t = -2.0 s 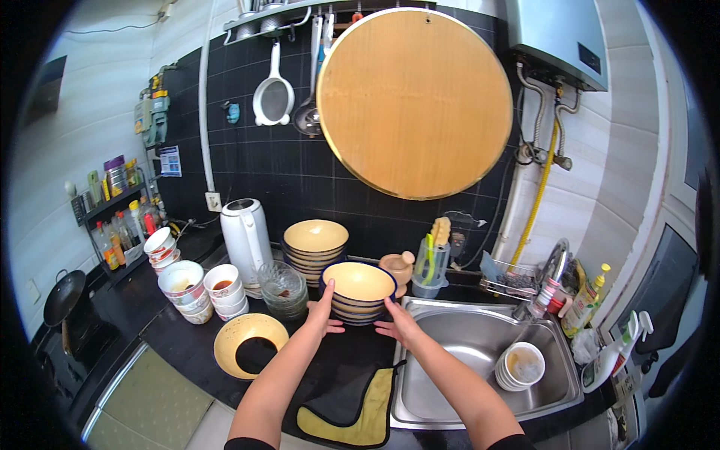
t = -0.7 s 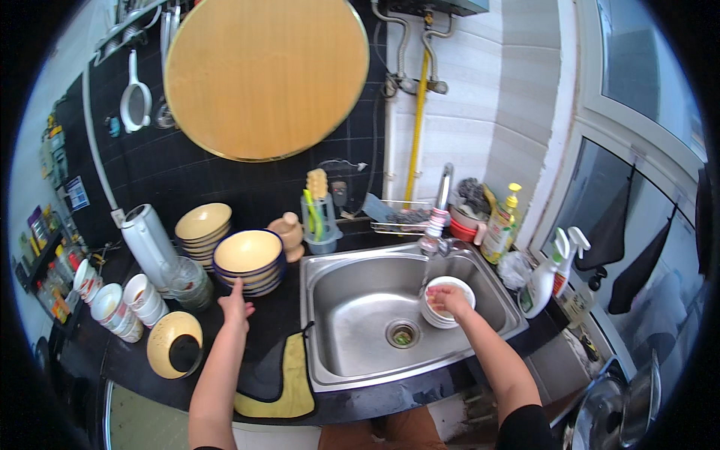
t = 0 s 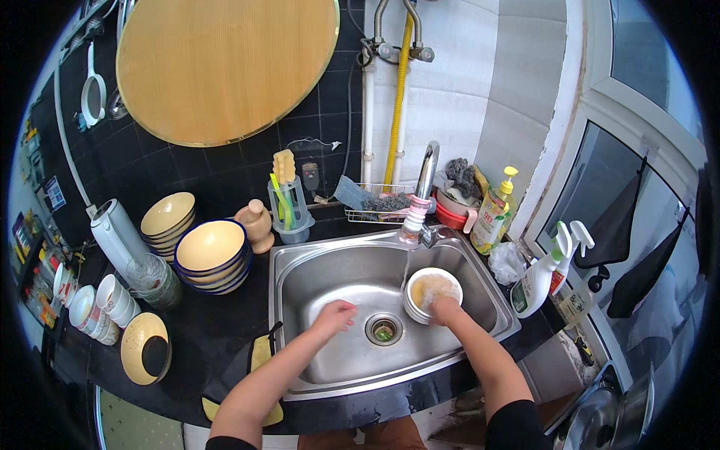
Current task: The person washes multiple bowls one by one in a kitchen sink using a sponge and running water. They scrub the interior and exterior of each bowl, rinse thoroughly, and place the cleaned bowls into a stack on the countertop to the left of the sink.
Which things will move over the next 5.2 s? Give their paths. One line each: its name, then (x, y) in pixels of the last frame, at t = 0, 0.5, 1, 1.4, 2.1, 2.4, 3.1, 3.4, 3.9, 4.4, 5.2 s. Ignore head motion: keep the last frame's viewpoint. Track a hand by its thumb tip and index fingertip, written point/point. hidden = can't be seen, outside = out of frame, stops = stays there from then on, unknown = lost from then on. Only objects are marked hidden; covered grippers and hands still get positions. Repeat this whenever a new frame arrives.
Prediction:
white bowl: (433, 291) (435, 290) (423, 299) (394, 307) (387, 314) (386, 313) (384, 314) (386, 313) (387, 306) (392, 300) (380, 296)
stack of white bowls: (422, 309) (427, 309) (418, 317) (393, 323) (385, 328) hidden hidden hidden hidden hidden hidden
gray scouring sponge cloth: (438, 292) (424, 299) (386, 324) (386, 324) (386, 324) (377, 325) (405, 321) (377, 321) (419, 296) (420, 290) (400, 289)
left hand: (355, 310)/(354, 309) (418, 301)/(410, 308) (403, 304)/(399, 309) (374, 314)/(373, 316) (366, 324)/(364, 330) (361, 317)/(349, 320) (369, 323)/(361, 322) (368, 320)/(362, 320) (366, 314)/(367, 315) (378, 314)/(371, 302) (375, 309)/(369, 300)
right hand: (431, 324)/(435, 312) (425, 309)/(432, 307) (439, 311)/(448, 299) (415, 322)/(422, 308) (411, 317)/(415, 297) (387, 334)/(383, 331) (406, 325)/(400, 316) (376, 329)/(372, 319) (413, 300)/(420, 294) (419, 295)/(422, 290) (394, 309)/(395, 301)

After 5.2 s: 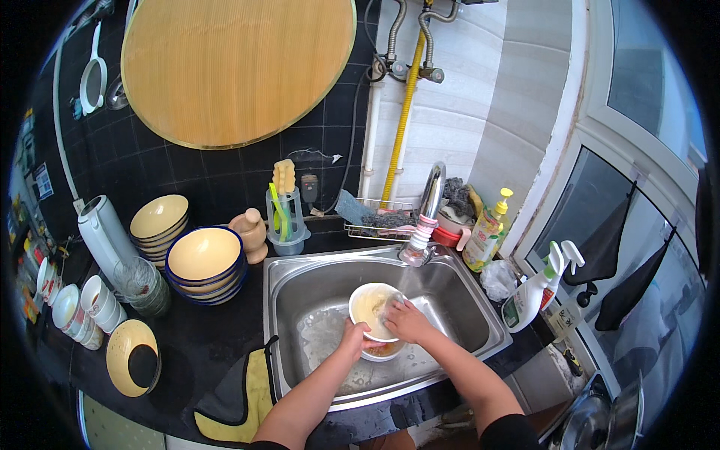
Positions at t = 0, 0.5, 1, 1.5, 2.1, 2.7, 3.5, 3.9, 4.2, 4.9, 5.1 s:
white bowl: (378, 312) (378, 311) (376, 310) (388, 305) (386, 314) (382, 318) (382, 309) (377, 297) (377, 294) (407, 298) (402, 297)
gray scouring sponge cloth: (393, 305) (399, 307) (385, 330) (388, 312) (391, 289) (379, 288) (402, 286) (400, 279) (379, 288) hidden hidden
left hand: (370, 324)/(363, 315) (358, 307)/(359, 309) (348, 304)/(363, 310) (358, 296)/(371, 306) (362, 292)/(374, 303) (358, 292)/(374, 306) (348, 292)/(362, 294) (347, 293)/(363, 289) (353, 293)/(367, 288) (392, 306)/(396, 293) (395, 310)/(393, 292)
right hand: (388, 324)/(389, 317) (386, 327)/(391, 321) (373, 341)/(386, 332) (420, 285)/(411, 291) (395, 296)/(389, 292) (375, 307)/(366, 293) (403, 281)/(401, 276) (398, 291)/(399, 278) (373, 310)/(374, 287) (432, 301)/(421, 293) (426, 300)/(414, 295)

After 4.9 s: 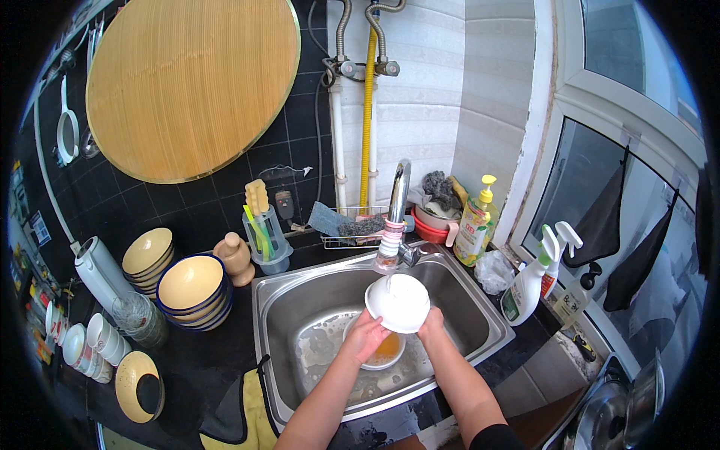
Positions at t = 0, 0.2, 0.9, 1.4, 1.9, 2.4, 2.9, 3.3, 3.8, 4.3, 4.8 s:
white bowl: (397, 303) (392, 303) (387, 315) (363, 299) (390, 310) (391, 303) (390, 313) (372, 308) (369, 309) (376, 298) (375, 308)
gray scouring sponge cloth: hidden hidden (371, 285) (399, 332) (376, 351) stops
left hand: (379, 314)/(383, 299) (383, 317)/(380, 299) (389, 332)/(390, 316) (356, 311)/(354, 295) (369, 322)/(373, 306) (378, 313)/(358, 294) (401, 300)/(394, 279) (360, 311)/(353, 307) (345, 310)/(353, 309) (359, 310)/(366, 316) (359, 319)/(352, 311)
right hand: (426, 302)/(414, 295) (419, 302)/(407, 298) (383, 290)/(376, 278) (393, 316)/(385, 323) (413, 295)/(398, 294) (426, 287)/(415, 289) (413, 289)/(405, 300) (401, 288)/(397, 289) (397, 289)/(385, 293) (388, 298)/(382, 293) (388, 331)/(386, 316)

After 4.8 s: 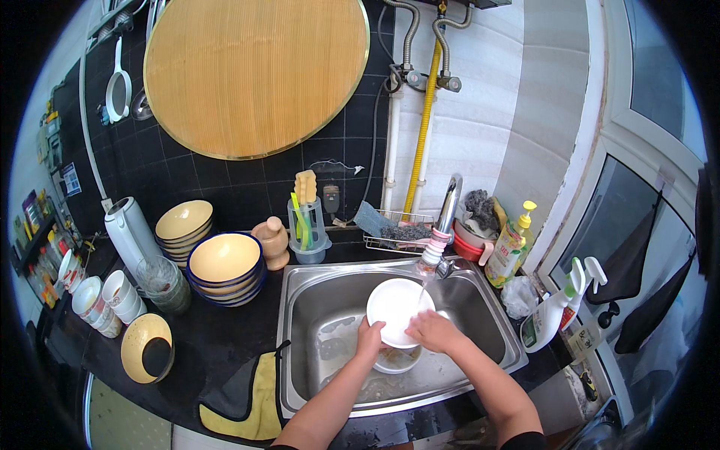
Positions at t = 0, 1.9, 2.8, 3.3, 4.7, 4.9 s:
white bowl: (401, 313) (401, 322) (386, 318) (332, 321) (220, 335) (216, 338)
gray scouring sponge cloth: (393, 357) hidden hidden hidden (389, 340) (388, 348)
left hand: (384, 321)/(378, 313) (382, 318)/(382, 323) (352, 362)/(359, 320) (289, 346)/(272, 315) (209, 354)/(200, 352) (206, 365)/(175, 349)
right hand: (409, 337)/(410, 323) (422, 325)/(422, 328) (395, 303)/(388, 299) (352, 314)/(360, 316) (401, 341)/(401, 334) (386, 349)/(391, 335)

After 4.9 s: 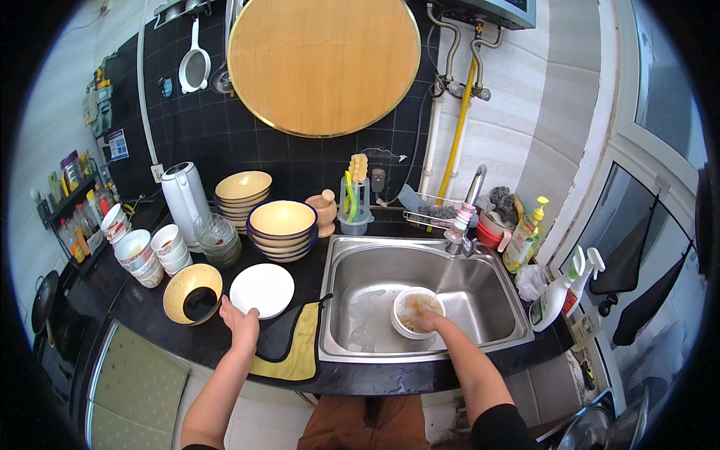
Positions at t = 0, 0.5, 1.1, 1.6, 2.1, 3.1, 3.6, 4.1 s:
gray scouring sponge cloth: (412, 318) (425, 318) (435, 298) (422, 293) (430, 293) (431, 308) (415, 324) hidden
left hand: (252, 311)/(222, 295) (392, 309)/(382, 305) (397, 315)/(393, 316) (397, 318)/(394, 319) (396, 319)/(395, 320) (396, 317)/(394, 320) (398, 323)/(399, 329) (397, 294)/(397, 315)
right hand: (410, 318)/(415, 308) (426, 325)/(426, 324) (434, 310)/(434, 305) (422, 300)/(420, 296) (430, 301)/(428, 300) (432, 322)/(431, 318) (408, 338)/(412, 333) (415, 310)/(418, 312)

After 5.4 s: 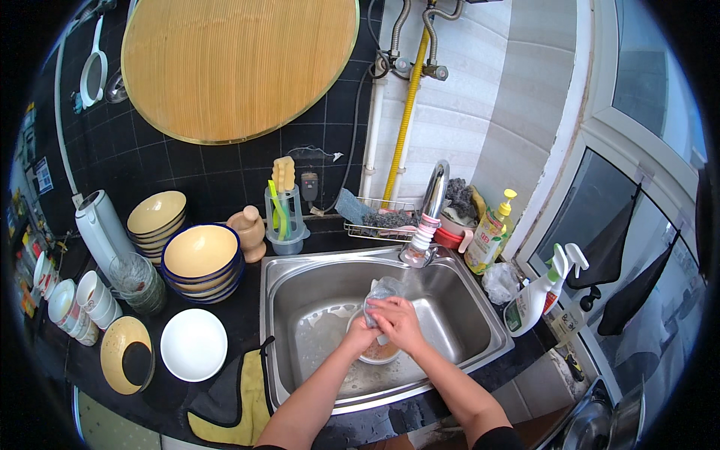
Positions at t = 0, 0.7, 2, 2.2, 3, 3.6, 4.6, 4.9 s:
white bowl: (380, 312) (397, 319) (368, 279) (364, 283) (393, 315) (394, 318) (391, 309) (367, 295)
gray scouring sponge cloth: (382, 296) (399, 284) (407, 290) (394, 281) (399, 281) (400, 282) (384, 287) (378, 288)
left hand: (387, 327)/(388, 318) (395, 335)/(398, 327) (353, 284)/(363, 276) (348, 288)/(359, 282) (393, 330)/(391, 316) (397, 333)/(396, 320) (375, 300)/(385, 299) (360, 298)/(370, 291)
right hand: (378, 315)/(373, 307) (404, 286)/(393, 287) (381, 295)/(390, 274) (385, 289)/(391, 271) (411, 284)/(399, 278) (406, 293)/(400, 277) (416, 292)/(404, 292) (378, 305)/(378, 283)

